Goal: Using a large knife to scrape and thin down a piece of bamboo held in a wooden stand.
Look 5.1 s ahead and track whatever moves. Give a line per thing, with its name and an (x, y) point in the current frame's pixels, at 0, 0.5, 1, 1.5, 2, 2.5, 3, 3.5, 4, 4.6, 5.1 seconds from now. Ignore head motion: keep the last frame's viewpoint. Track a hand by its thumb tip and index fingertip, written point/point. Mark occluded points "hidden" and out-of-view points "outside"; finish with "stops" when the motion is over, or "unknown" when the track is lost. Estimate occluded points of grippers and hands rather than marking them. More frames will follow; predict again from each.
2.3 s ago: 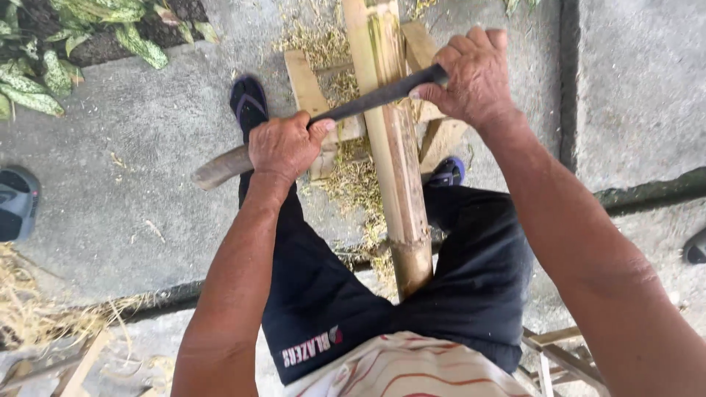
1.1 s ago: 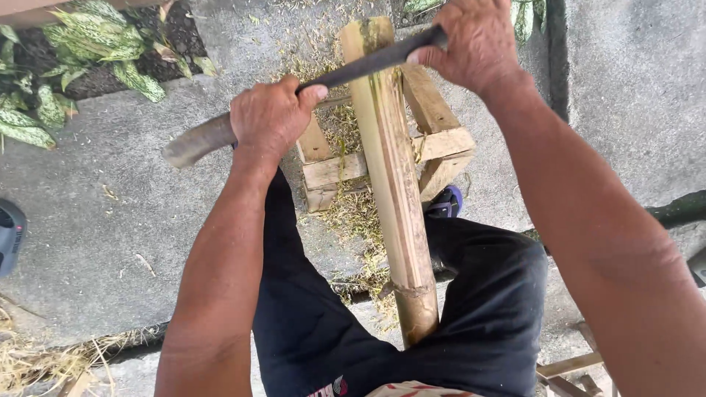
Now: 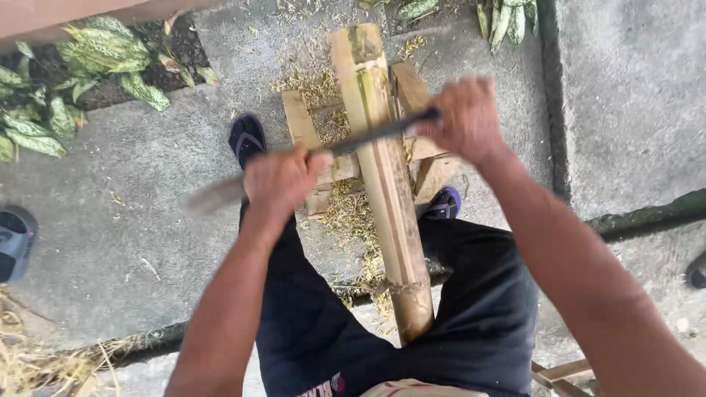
large dark-bladed knife with wooden handle: (340, 149) (332, 105) (380, 274) (329, 88) (372, 266) (371, 252) (367, 251) (362, 242) (366, 261) (318, 88) (317, 76)
left hand: (327, 152)/(307, 164) (332, 112)/(307, 125) (380, 281)/(352, 290) (330, 103)/(315, 111) (368, 273)/(346, 281) (367, 257)/(339, 266) (363, 258)/(339, 263) (363, 250)/(337, 255) (363, 270)/(338, 274) (313, 99)/(290, 116) (314, 86)/(291, 102)
right hand: (410, 132)/(441, 118) (410, 94)/(444, 69) (450, 265)/(472, 243) (411, 79)/(441, 55) (444, 259)/(464, 234) (438, 246)/(462, 223) (438, 242)/(458, 220) (434, 236)/(455, 215) (439, 251)/(456, 226) (397, 66)/(427, 48) (392, 53)/(421, 36)

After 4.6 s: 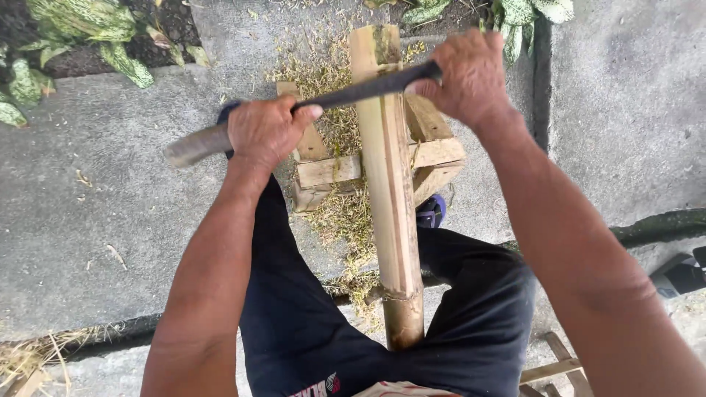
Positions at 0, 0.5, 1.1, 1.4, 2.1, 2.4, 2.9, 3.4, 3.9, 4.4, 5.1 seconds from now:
large dark-bladed knife with wooden handle: (328, 100) (328, 88) (347, 242) (356, 280) (358, 261) (354, 240) (333, 68) (332, 79) (333, 74) (334, 71) (334, 126)
left hand: (322, 112)/(294, 125) (324, 98)/(297, 111) (341, 250)/(313, 259) (351, 289)/(324, 292) (353, 280)/(325, 282) (351, 251)/(323, 256) (328, 84)/(301, 91) (326, 95)/(297, 106) (331, 86)/(300, 104) (330, 95)/(301, 106) (328, 135)/(299, 144)
right hand: (411, 87)/(442, 72) (408, 73)/(438, 59) (416, 236)/(441, 215) (428, 278)/(446, 255) (434, 259)/(450, 238) (431, 240)/(450, 216) (421, 70)/(443, 45) (420, 74)/(447, 60) (426, 69)/(452, 53) (431, 71)/(456, 49) (416, 111)/(443, 93)

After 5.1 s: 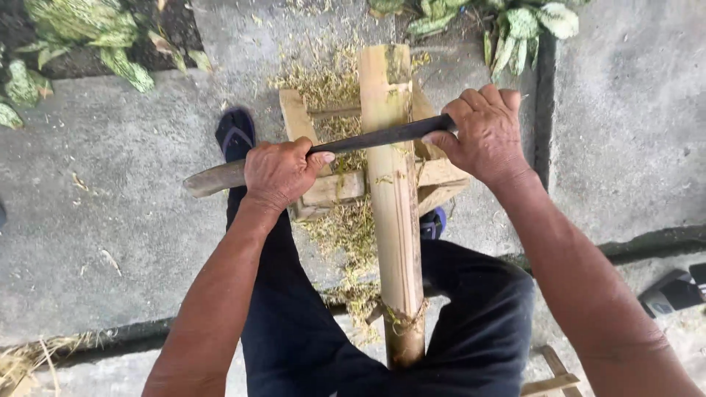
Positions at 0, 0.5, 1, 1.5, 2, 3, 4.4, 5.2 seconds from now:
large dark-bladed knife with wooden handle: (340, 146) (344, 179) (348, 265) (346, 168) (349, 194) (353, 206) (349, 251) (347, 195)
left hand: (334, 155)/(304, 161) (331, 190)/(305, 194) (337, 271)/(311, 272) (338, 179)/(311, 187) (343, 203)/(312, 212) (346, 217)/(318, 229) (337, 259)/(313, 268) (332, 209)/(306, 220)
right hand: (422, 134)/(450, 117) (414, 171)/(444, 156) (421, 268)/(436, 243) (422, 165)/(444, 149) (422, 190)/(446, 170) (428, 200)/(446, 184) (423, 247)/(441, 225) (412, 180)/(435, 163)

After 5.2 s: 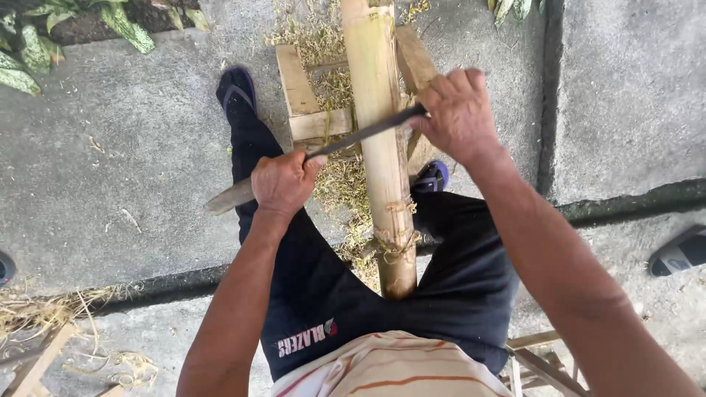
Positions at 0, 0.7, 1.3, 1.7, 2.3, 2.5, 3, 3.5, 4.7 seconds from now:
large dark-bladed knife with wooden handle: (339, 144) (354, 194) (369, 220) (356, 176) (350, 184) (362, 225) (367, 216) (351, 166) (359, 218)
left hand: (324, 159)/(299, 171) (349, 205)/(322, 212) (369, 223)/(340, 232) (354, 184)/(327, 194) (340, 193)/(313, 204) (353, 227)/(328, 232) (358, 221)/(336, 220) (344, 181)/(322, 196) (352, 225)/(330, 232)
right hand: (403, 126)/(427, 108) (428, 185)/(449, 165) (444, 219)/(465, 202) (427, 165)/(450, 153) (420, 176)/(444, 160) (435, 232)/(454, 217) (440, 222)/(457, 201) (420, 157)/(443, 140) (420, 221)/(443, 204)

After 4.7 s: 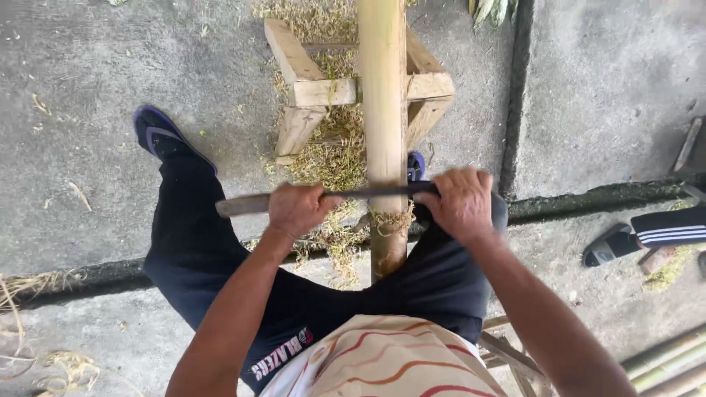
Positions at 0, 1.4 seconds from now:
large dark-bladed knife with wooden handle: (350, 194) (347, 170)
left hand: (341, 202)/(314, 210) (337, 175)/(315, 189)
right hand: (415, 196)/(436, 182) (417, 166)/(440, 155)

